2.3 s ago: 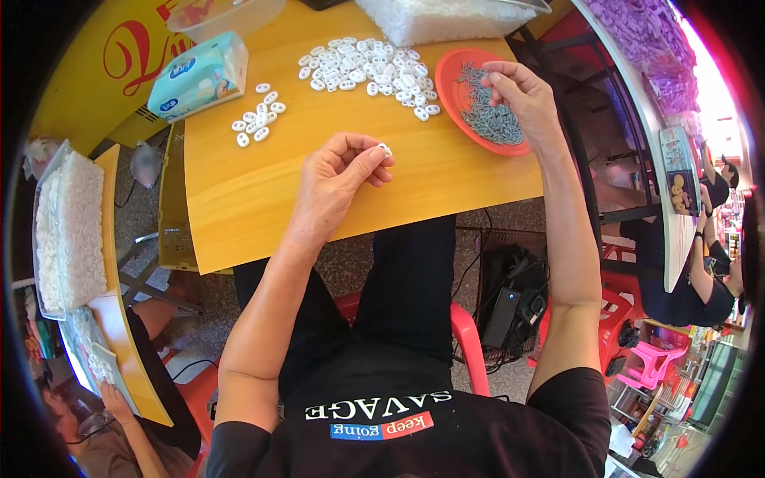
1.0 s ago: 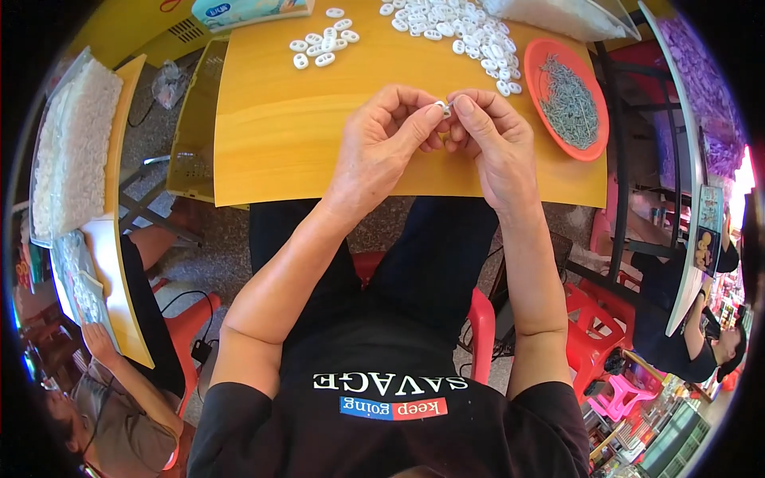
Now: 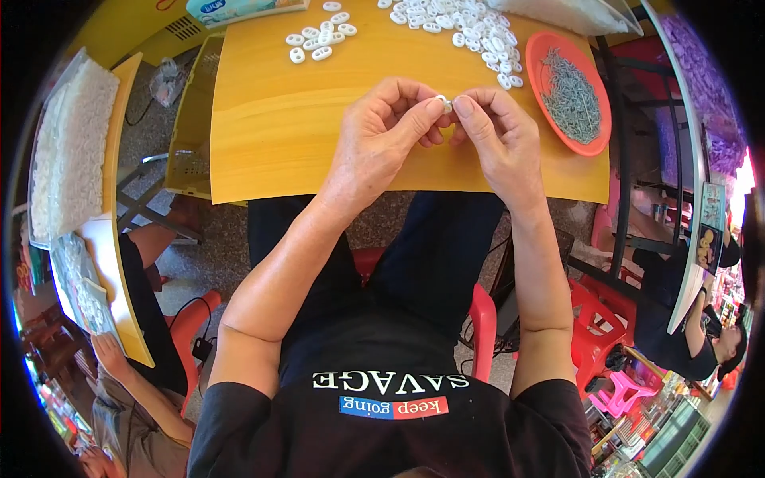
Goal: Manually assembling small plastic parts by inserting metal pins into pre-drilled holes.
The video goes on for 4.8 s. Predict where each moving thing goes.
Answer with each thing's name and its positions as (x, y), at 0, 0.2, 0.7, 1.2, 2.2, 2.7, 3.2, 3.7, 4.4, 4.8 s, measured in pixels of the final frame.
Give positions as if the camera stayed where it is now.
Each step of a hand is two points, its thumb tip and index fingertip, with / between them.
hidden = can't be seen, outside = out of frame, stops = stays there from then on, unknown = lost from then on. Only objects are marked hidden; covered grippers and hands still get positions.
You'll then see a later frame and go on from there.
small white two-hole plastic insert: (443, 103) (444, 104) (446, 107) (442, 105) (444, 76) (445, 62) (444, 56) (444, 59) stops
thin metal pin: (452, 102) (456, 100) (452, 103) (451, 105) (451, 76) (449, 62) (459, 55) (450, 58) stops
left hand: (436, 102)/(438, 104) (437, 102)/(439, 106) (440, 104)/(439, 107) (440, 106)/(439, 109) (440, 73)/(441, 79) (440, 59)/(443, 69) (440, 54)/(442, 64) (443, 57)/(442, 66) stops
right hand: (459, 102)/(455, 103) (468, 97)/(461, 100) (460, 100)/(456, 106) (457, 99)/(457, 108) (457, 77)/(463, 80) (453, 57)/(460, 74) (466, 53)/(466, 59) (455, 60)/(460, 57) (456, 62)/(463, 65) (460, 66)/(467, 65)

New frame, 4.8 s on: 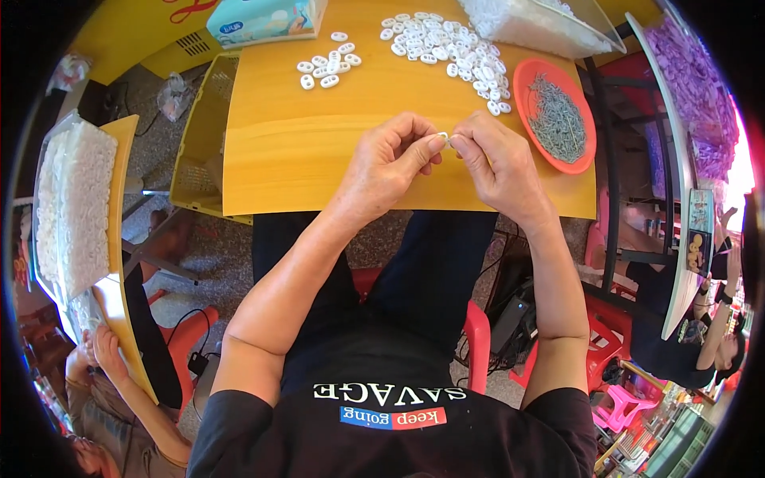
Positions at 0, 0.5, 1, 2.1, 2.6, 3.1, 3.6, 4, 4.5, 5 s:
small white two-hole plastic insert: (442, 139) (438, 126) (433, 123) hidden (429, 118) (425, 116) (430, 119) (396, 132) (360, 122) (204, 104)
thin metal pin: (448, 139) (448, 124) (443, 120) hidden (437, 115) hidden hidden hidden hidden hidden
white oval plastic shell: (453, 71) (453, 71) (438, 88) (454, 106) (449, 107) (436, 110) (428, 112) (385, 129) (355, 121) (206, 105)
left hand: (442, 139)/(439, 144) (436, 128)/(436, 135) (429, 123)/(430, 130) unknown
right hand: (457, 143)/(464, 140) (472, 93)/(467, 86) (449, 86)/(446, 83) (463, 108)/(451, 98) (456, 111)/(450, 95) (440, 116)/(435, 100) (453, 116)/(445, 91) (423, 133)/(421, 87) (384, 127)/(384, 83) (441, 62)/(440, 57)

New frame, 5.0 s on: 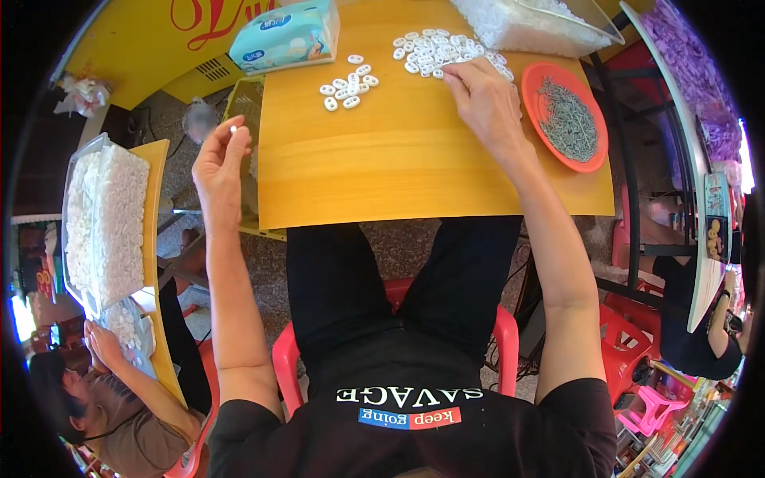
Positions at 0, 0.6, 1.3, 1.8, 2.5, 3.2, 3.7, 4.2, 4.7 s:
small white two-hole plastic insert: hidden (423, 75) (459, 111) (454, 132) (462, 146) (458, 139) stops
thin metal pin: hidden hidden hidden hidden hidden (545, 90) (466, 135) (462, 137) (461, 138)
left hand: (246, 130)/(244, 117) (347, 127)/(338, 100) (442, 124)/(447, 114) (446, 134)/(442, 132) (456, 143)/(456, 142) (452, 137)/(454, 138) (445, 142)/(448, 139) (451, 142)/(450, 142) (452, 142)/(449, 145)
right hand: (451, 77)/(450, 72) (435, 80)/(436, 77) (471, 111)/(463, 119) (465, 134)/(467, 130) (566, 108)/(565, 101) (557, 97)/(559, 91) (477, 133)/(469, 123) (473, 132)/(462, 135) (465, 136)/(462, 137)

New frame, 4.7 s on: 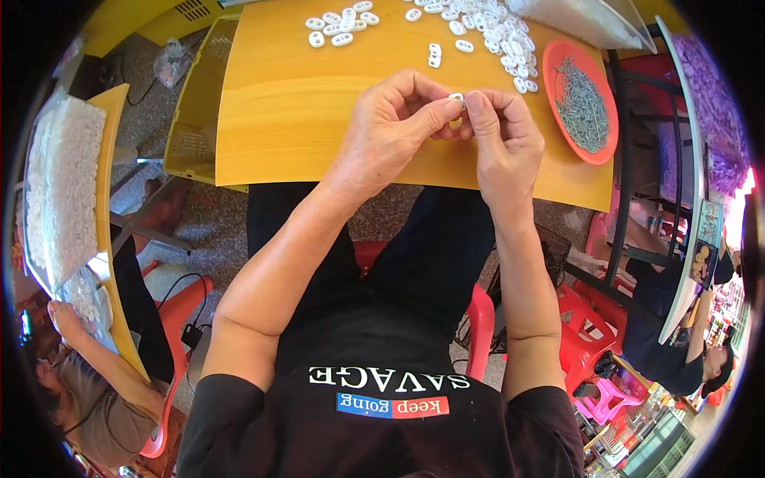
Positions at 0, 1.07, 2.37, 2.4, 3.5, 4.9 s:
small white two-hole plastic insert: (457, 99) (458, 112) (450, 95) (451, 96) (442, 83) (452, 94)
thin metal pin: (465, 99) (463, 110) (462, 92) (462, 93) (451, 80) (462, 93)
white oval plastic shell: (464, 45) (464, 45) (460, 46) (460, 47) (458, 73) (474, 86)
left hand: (456, 102)/(451, 104) (460, 116)/(452, 120) (449, 99)/(445, 100) (448, 98)/(445, 100) (436, 84)/(439, 80) (452, 98)/(450, 96)
right hand: (472, 97)/(466, 98) (471, 109)/(479, 112) (468, 51)/(468, 41) (468, 53)/(468, 42) (466, 88)/(469, 72) (487, 91)/(477, 76)

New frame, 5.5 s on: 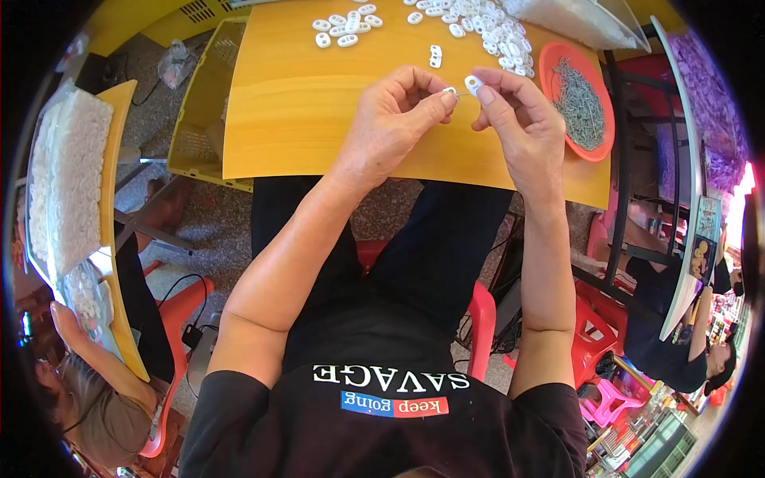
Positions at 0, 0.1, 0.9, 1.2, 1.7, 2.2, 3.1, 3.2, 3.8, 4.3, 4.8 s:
small white two-hole plastic insert: (451, 93) (450, 93) (447, 88) (443, 87) (441, 86) (437, 100) (431, 102) (430, 103) (429, 125) (196, 64) hidden
white oval plastic shell: (473, 85) (470, 86) (460, 83) (454, 84) (453, 81) (443, 93) (432, 100) (430, 101) (430, 121) (196, 64) hidden
left hand: (452, 96)/(449, 97) (450, 96)/(449, 95) (449, 91)/(448, 94) (445, 90)/(443, 94) (441, 95)/(442, 89) (433, 106)/(451, 86) (430, 112)/(456, 102) (424, 110)/(455, 98) (416, 132)/(455, 114) (198, 63)/(183, 50) (401, 85)/(407, 69)
right hand: (484, 92)/(479, 72) (481, 93)/(476, 73) (470, 91)/(466, 76) (463, 93)/(460, 78) (470, 88)/(459, 67) (466, 99)/(462, 50) (455, 118)/(467, 54) (452, 118)/(467, 51) (463, 125)/(463, 66) outside unknown

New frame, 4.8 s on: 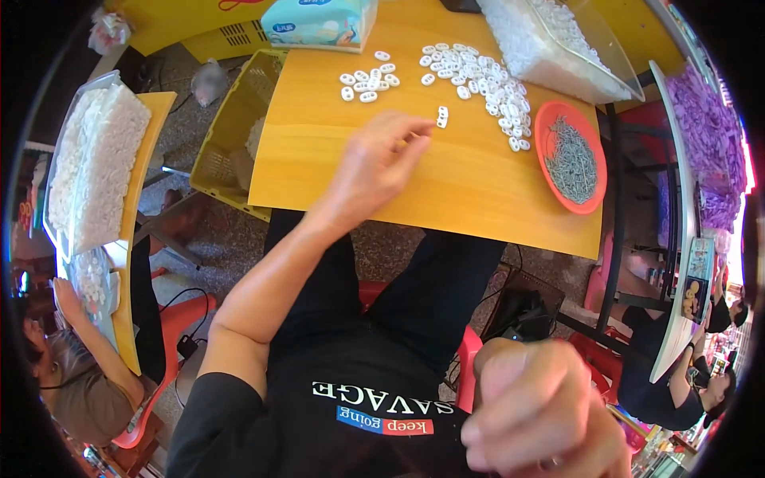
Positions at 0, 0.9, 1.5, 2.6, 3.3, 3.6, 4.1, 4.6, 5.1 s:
small white two-hole plastic insert: (443, 111) (461, 111) (466, 140) (473, 167) (470, 157) (474, 153) (482, 163) stops
thin metal pin: hidden hidden hidden hidden (585, 135) (500, 148) (489, 159) stops
left hand: (425, 141)/(431, 127) (450, 150)/(454, 138) (459, 146)/(459, 137) (466, 166)/(467, 160) (464, 155)/(464, 152) (470, 153)/(470, 150) (480, 164)/(478, 162) stops

